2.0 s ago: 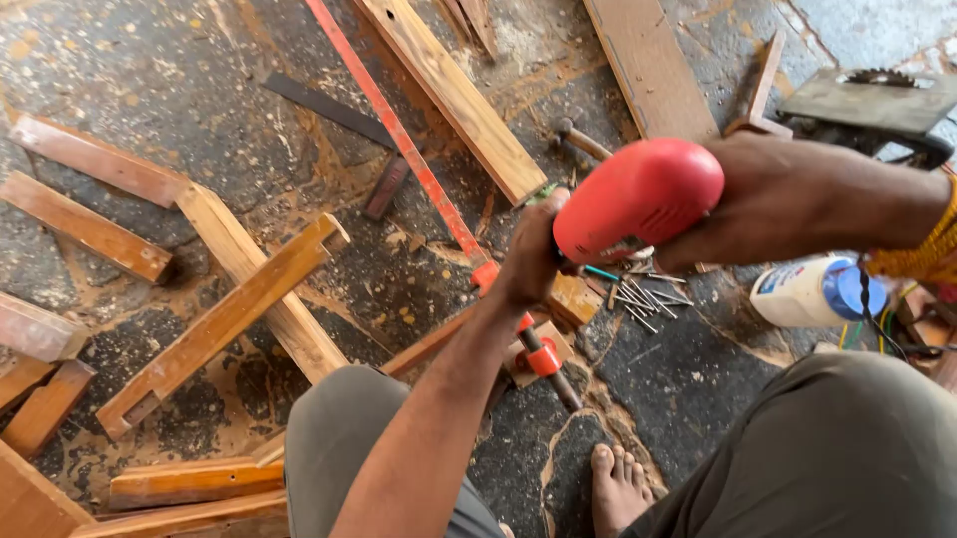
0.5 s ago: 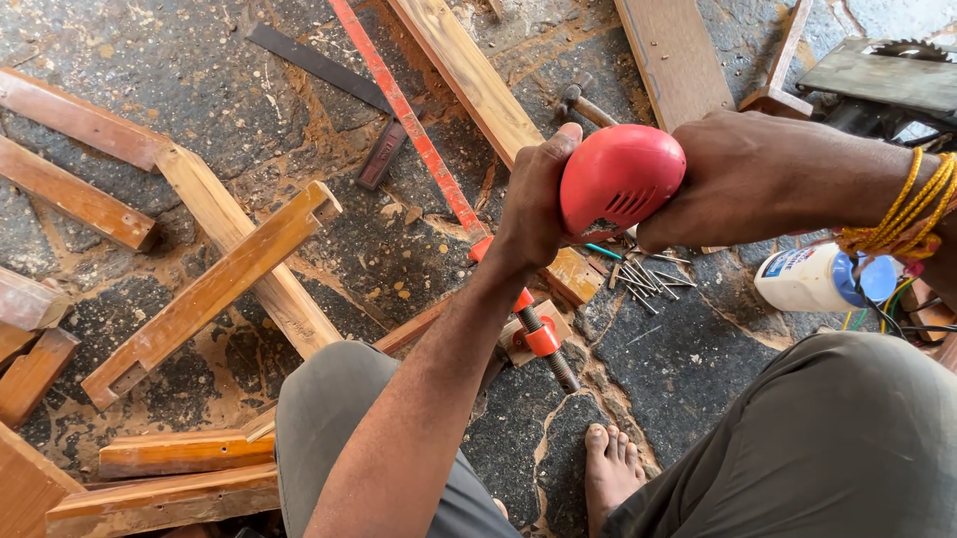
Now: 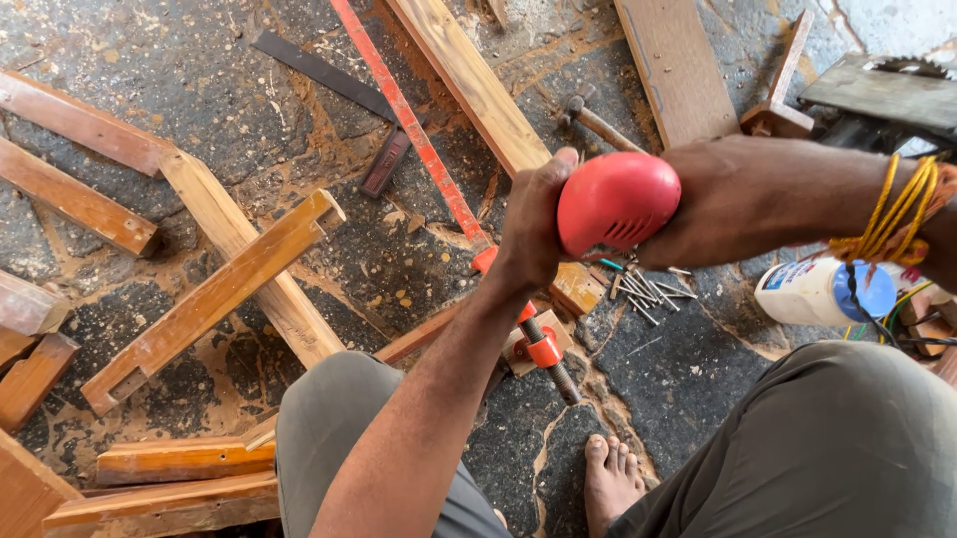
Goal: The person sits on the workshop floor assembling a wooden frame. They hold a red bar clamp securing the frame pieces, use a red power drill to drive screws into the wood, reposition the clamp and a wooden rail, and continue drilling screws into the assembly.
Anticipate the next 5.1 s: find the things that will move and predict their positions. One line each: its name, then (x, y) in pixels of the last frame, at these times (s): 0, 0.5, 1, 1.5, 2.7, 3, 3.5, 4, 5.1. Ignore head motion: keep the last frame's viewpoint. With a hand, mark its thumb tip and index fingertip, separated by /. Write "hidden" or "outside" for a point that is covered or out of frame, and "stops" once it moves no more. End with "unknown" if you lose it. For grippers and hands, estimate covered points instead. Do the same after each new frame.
red power drill: (616, 206) (613, 212) (631, 232) (637, 232) (617, 214) (618, 216) (617, 220) (618, 217) (610, 220)
left hand: (556, 159)/(570, 200) (555, 160)/(575, 212) (578, 172)/(613, 224) (583, 172)/(605, 236) (548, 283)/(535, 263) (554, 280)/(536, 278) stops
right hand: (648, 264)/(651, 225) (648, 264)/(653, 233) (648, 292)/(671, 251) (647, 291)/(676, 246) (648, 267)/(665, 231) (655, 266)/(666, 228) (653, 268)/(663, 231) (655, 265)/(663, 227) (646, 268)/(667, 239)

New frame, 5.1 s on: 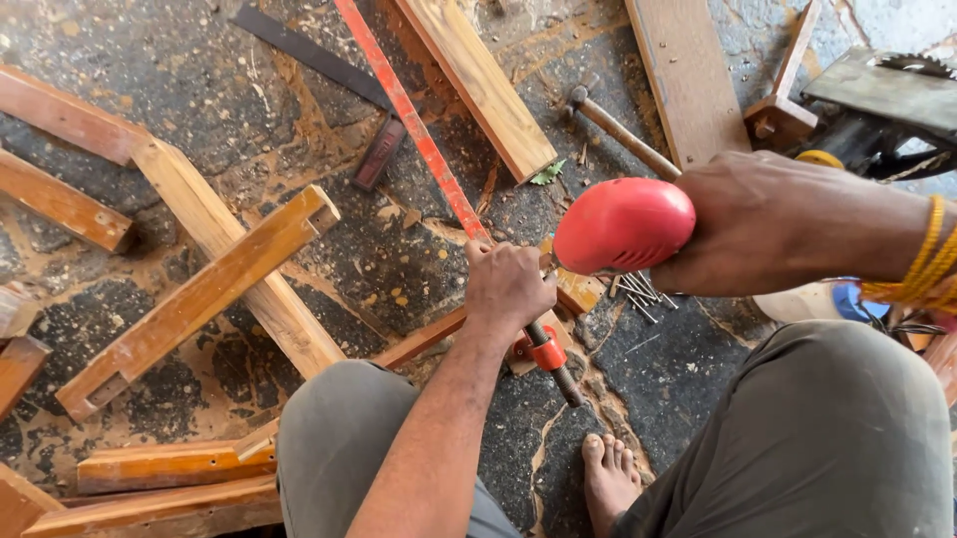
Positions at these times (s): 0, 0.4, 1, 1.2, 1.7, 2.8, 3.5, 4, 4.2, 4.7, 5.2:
red power drill: (622, 227) (642, 220) (612, 229) (613, 224) (609, 224) (600, 232) (637, 216) (626, 221) (606, 242) (602, 234) (599, 231)
right hand: (661, 281)/(682, 249) (689, 284)/(709, 250) (649, 278)/(667, 244) (644, 275)/(667, 240) (646, 271)/(659, 239) (645, 277)/(663, 253) (678, 276)/(699, 243) (664, 274)/(694, 248) (641, 282)/(666, 258) (626, 282)/(645, 246) (623, 277)/(641, 244)

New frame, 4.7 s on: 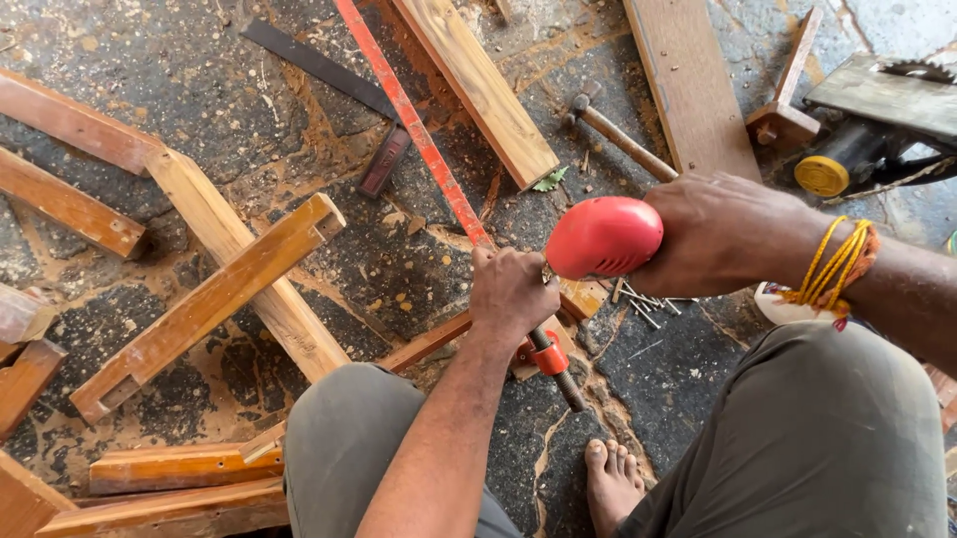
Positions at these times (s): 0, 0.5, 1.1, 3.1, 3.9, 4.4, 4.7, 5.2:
red power drill: (603, 239) (600, 236) (596, 242) (752, 192) (785, 226) (757, 237) (741, 243) (657, 219)
left hand: (543, 276)/(537, 288) (543, 277)/(536, 290) (550, 278)/(546, 282) (537, 294)/(527, 220) (532, 250)/(525, 265) (539, 250)/(534, 257) (528, 235)/(522, 267) (523, 200)/(526, 192)
right hand: (626, 287)/(645, 252) (624, 282)/(642, 249) (619, 283)/(638, 250) (802, 257)/(799, 208) (878, 289)/(880, 242) unknown

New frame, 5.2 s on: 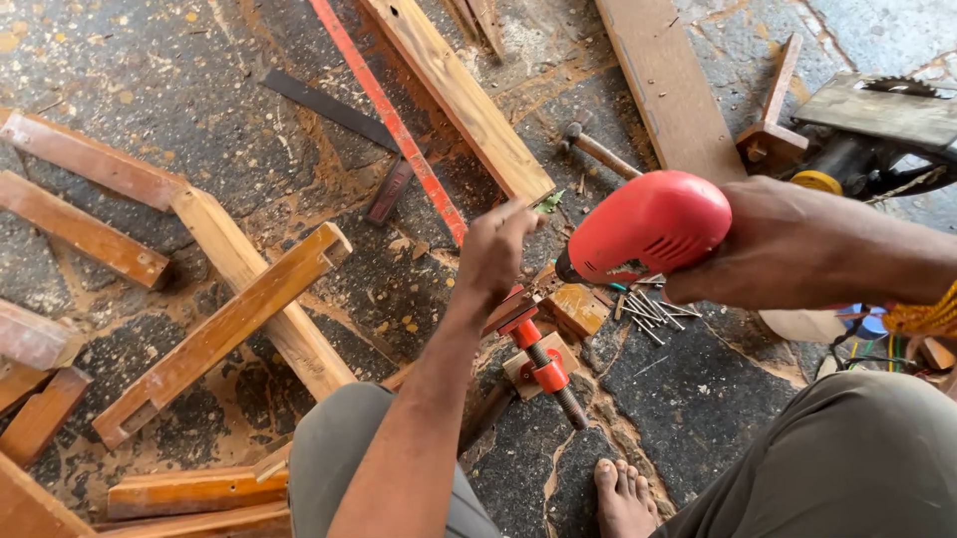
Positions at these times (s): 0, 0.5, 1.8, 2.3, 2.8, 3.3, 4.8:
red power drill: (646, 229) (624, 222) (618, 223) (611, 229) (608, 234) (616, 249) (611, 260)
left hand: (525, 220)/(528, 212) (578, 195)/(617, 163) (585, 168)/(618, 201) (574, 180)/(608, 211) (570, 188)/(612, 210) (583, 217)/(612, 207) (579, 231)/(609, 217)
right hand: (659, 296)/(662, 254) (633, 296)/(645, 254) (637, 291)/(660, 261) (638, 287)/(648, 258) (636, 290)/(654, 262) (627, 309)/(646, 271) (625, 317)/(640, 275)

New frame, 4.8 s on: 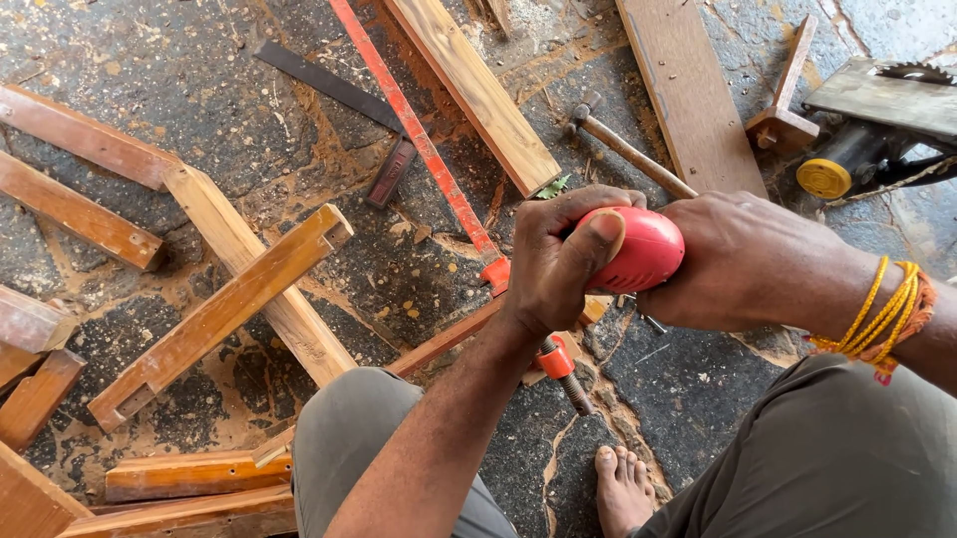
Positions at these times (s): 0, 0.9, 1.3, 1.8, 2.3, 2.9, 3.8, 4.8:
left hand: (607, 219)/(633, 205) (600, 212)/(626, 202) (603, 217)/(626, 203) (608, 219)/(628, 204) (600, 220)/(625, 208) (610, 198)/(638, 202) (598, 218)/(622, 208) (600, 221)/(624, 211)

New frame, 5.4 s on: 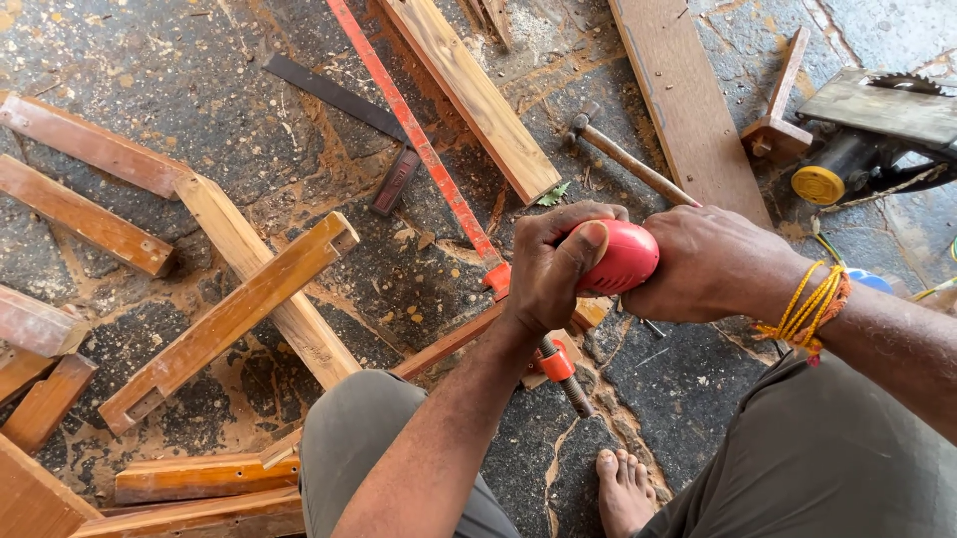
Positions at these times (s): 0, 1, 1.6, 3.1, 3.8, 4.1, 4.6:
red power drill: (616, 259) (621, 253) (637, 248) (603, 258) (603, 256) (595, 257) (657, 236)
left hand: (595, 227)/(617, 218) (597, 215)/(625, 222) (613, 204)/(634, 213) (582, 226)/(605, 220) (579, 228)/(601, 223) (571, 216)/(599, 220) (607, 185)/(639, 178)
right hand: (633, 304)/(656, 279) (634, 309)/(658, 280) (651, 310)/(669, 278) (625, 301)/(641, 273) (626, 298)/(640, 277) (622, 299)/(642, 287) (678, 332)/(702, 295)

